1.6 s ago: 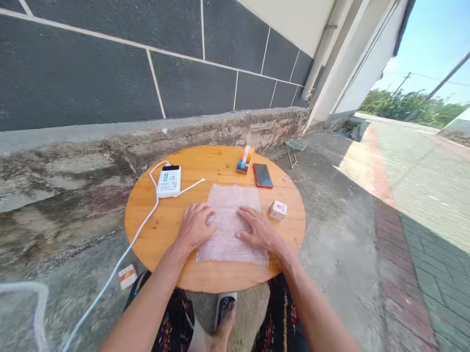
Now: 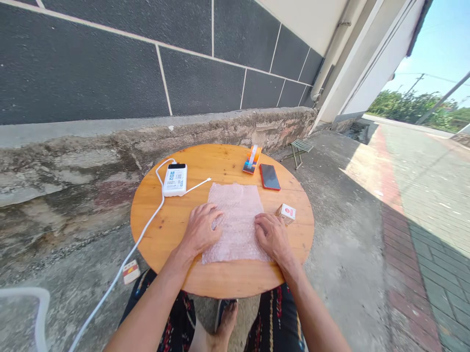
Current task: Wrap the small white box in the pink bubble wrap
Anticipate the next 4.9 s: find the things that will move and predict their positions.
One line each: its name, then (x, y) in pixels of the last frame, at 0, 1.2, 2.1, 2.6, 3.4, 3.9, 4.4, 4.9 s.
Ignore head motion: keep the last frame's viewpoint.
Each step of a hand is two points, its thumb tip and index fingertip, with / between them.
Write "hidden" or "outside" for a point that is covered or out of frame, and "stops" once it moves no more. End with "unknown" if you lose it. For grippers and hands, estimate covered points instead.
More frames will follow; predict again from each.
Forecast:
small white box with red print: (287, 214) (287, 214) (287, 214) (287, 214) (287, 214) (286, 212) (238, 219) (237, 221)
left hand: (215, 227)/(224, 215) (225, 227)/(230, 222) (225, 230)/(229, 220) (219, 232)/(228, 222) (218, 229)/(227, 222) (218, 234)/(228, 231) (219, 234)/(227, 208) (213, 229)/(226, 208)
right hand: (260, 226)/(254, 225) (260, 225)/(254, 222) (264, 225)/(256, 222) (264, 225)/(257, 223) (272, 293)/(269, 277) (282, 219)/(292, 202) (244, 227)/(240, 210) (246, 232)/(239, 214)

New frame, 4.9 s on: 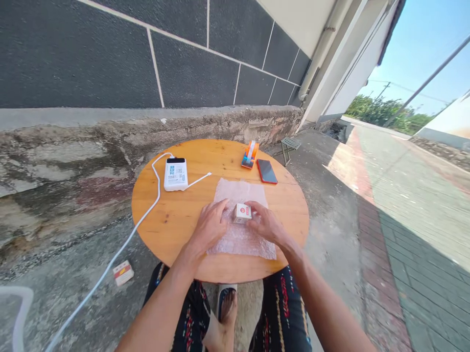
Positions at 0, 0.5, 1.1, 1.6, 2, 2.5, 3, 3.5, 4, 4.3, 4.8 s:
small white box with red print: (243, 212) (247, 238) (247, 238) (247, 238) (247, 238) (247, 238) (247, 238) (247, 234) (252, 235) stops
pink bubble wrap sheet: (242, 218) (242, 218) (244, 214) (246, 226) (247, 224) (247, 226) (249, 228) (247, 231) (250, 226) (247, 223) (249, 222)
left hand: (220, 220)/(231, 200) (221, 219)/(232, 204) (237, 248)/(244, 228) (237, 252)/(240, 254) (239, 237)/(243, 237) (241, 236)/(242, 238) (238, 248)/(241, 254) (233, 259)/(236, 265) (239, 233)/(241, 236) (243, 229)/(244, 231) (242, 230)/(241, 226)
right hand: (252, 222)/(245, 205) (258, 242)/(252, 228) (258, 249)/(251, 248) (266, 252)/(257, 250) (263, 237)/(257, 231) (264, 236)/(259, 230) (286, 217)/(279, 219) (253, 242)/(243, 222) (276, 243)/(271, 221) (274, 237)/(273, 221) (268, 244)/(258, 235)

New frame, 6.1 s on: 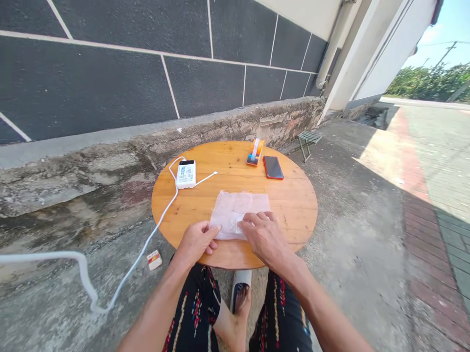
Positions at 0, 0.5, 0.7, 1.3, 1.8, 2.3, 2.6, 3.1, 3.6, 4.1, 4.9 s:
pink bubble wrap sheet: (239, 214) (241, 214) (244, 212) (250, 210) (249, 210) (247, 212) (252, 218) (253, 217) stops
left hand: (220, 226)/(215, 236) (225, 228)/(221, 221) (230, 223)/(227, 228) (242, 236)/(246, 233) (243, 230)/(248, 234) (241, 230)/(244, 240) (239, 231)/(246, 238) (240, 231)/(245, 240) (238, 230)/(243, 237) (237, 231)/(242, 237) (241, 230)/(247, 233)
right hand: (247, 229)/(242, 229) (248, 228)/(239, 228) (246, 228)/(240, 230) (250, 230)/(242, 213) (251, 229)/(242, 207) (255, 229)/(251, 208) (280, 232)/(283, 235) (275, 234)/(280, 242) (274, 240)/(278, 244) (266, 234)/(266, 240) (259, 229)/(267, 233)

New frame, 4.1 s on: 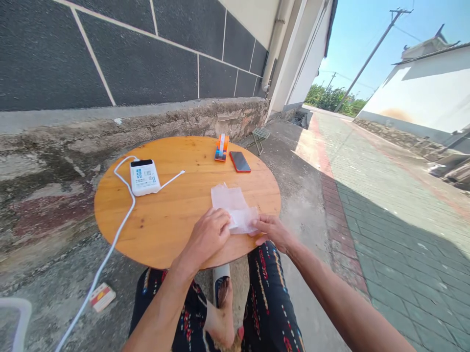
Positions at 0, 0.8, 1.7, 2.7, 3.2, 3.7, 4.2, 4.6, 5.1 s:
pink bubble wrap sheet: (234, 209) (232, 208) (227, 205) (226, 205) (223, 202) (228, 205) (228, 206) stops
left hand: (224, 225)/(230, 230) (227, 224)/(234, 226) (228, 224)/(237, 226) (227, 222)/(230, 218) (230, 222)/(229, 214) (229, 223)/(231, 225) stops
right hand: (251, 222)/(250, 227) (241, 219)/(248, 221) (239, 218)/(235, 215) (238, 224)/(229, 210) (235, 227)/(226, 209) (250, 229)/(235, 223) unknown

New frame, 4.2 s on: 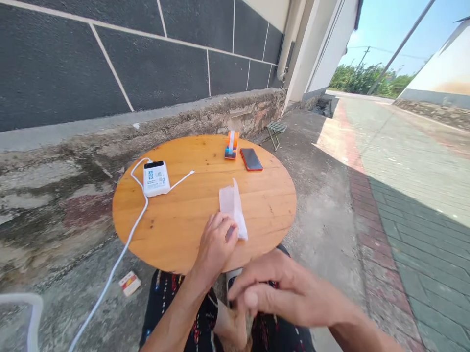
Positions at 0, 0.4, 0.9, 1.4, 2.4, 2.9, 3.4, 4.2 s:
small white box with red print: hidden hidden hidden hidden hidden (235, 232) (234, 231) (232, 212)
pink bubble wrap sheet: (233, 210) (232, 211) (231, 212) (231, 209) (234, 224) (234, 223) (233, 223) (232, 212)
left hand: (235, 228)/(238, 231) (234, 226)/(238, 232) (234, 226)/(239, 229) (234, 226)/(240, 228) (234, 229)/(234, 234) (231, 216)/(226, 226) (230, 213)/(223, 226) (225, 206)/(228, 212)

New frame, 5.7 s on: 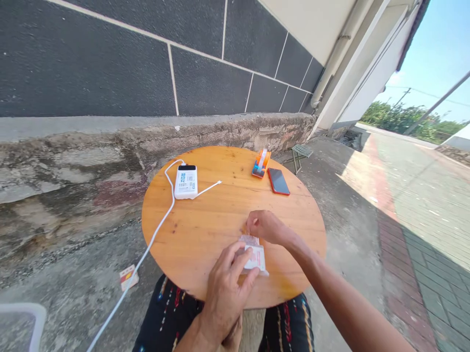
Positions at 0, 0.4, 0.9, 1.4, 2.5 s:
right hand: (251, 229)/(251, 232) (254, 232)/(248, 224) (252, 230)/(247, 229) (256, 235)/(249, 229) (263, 281)/(247, 258)

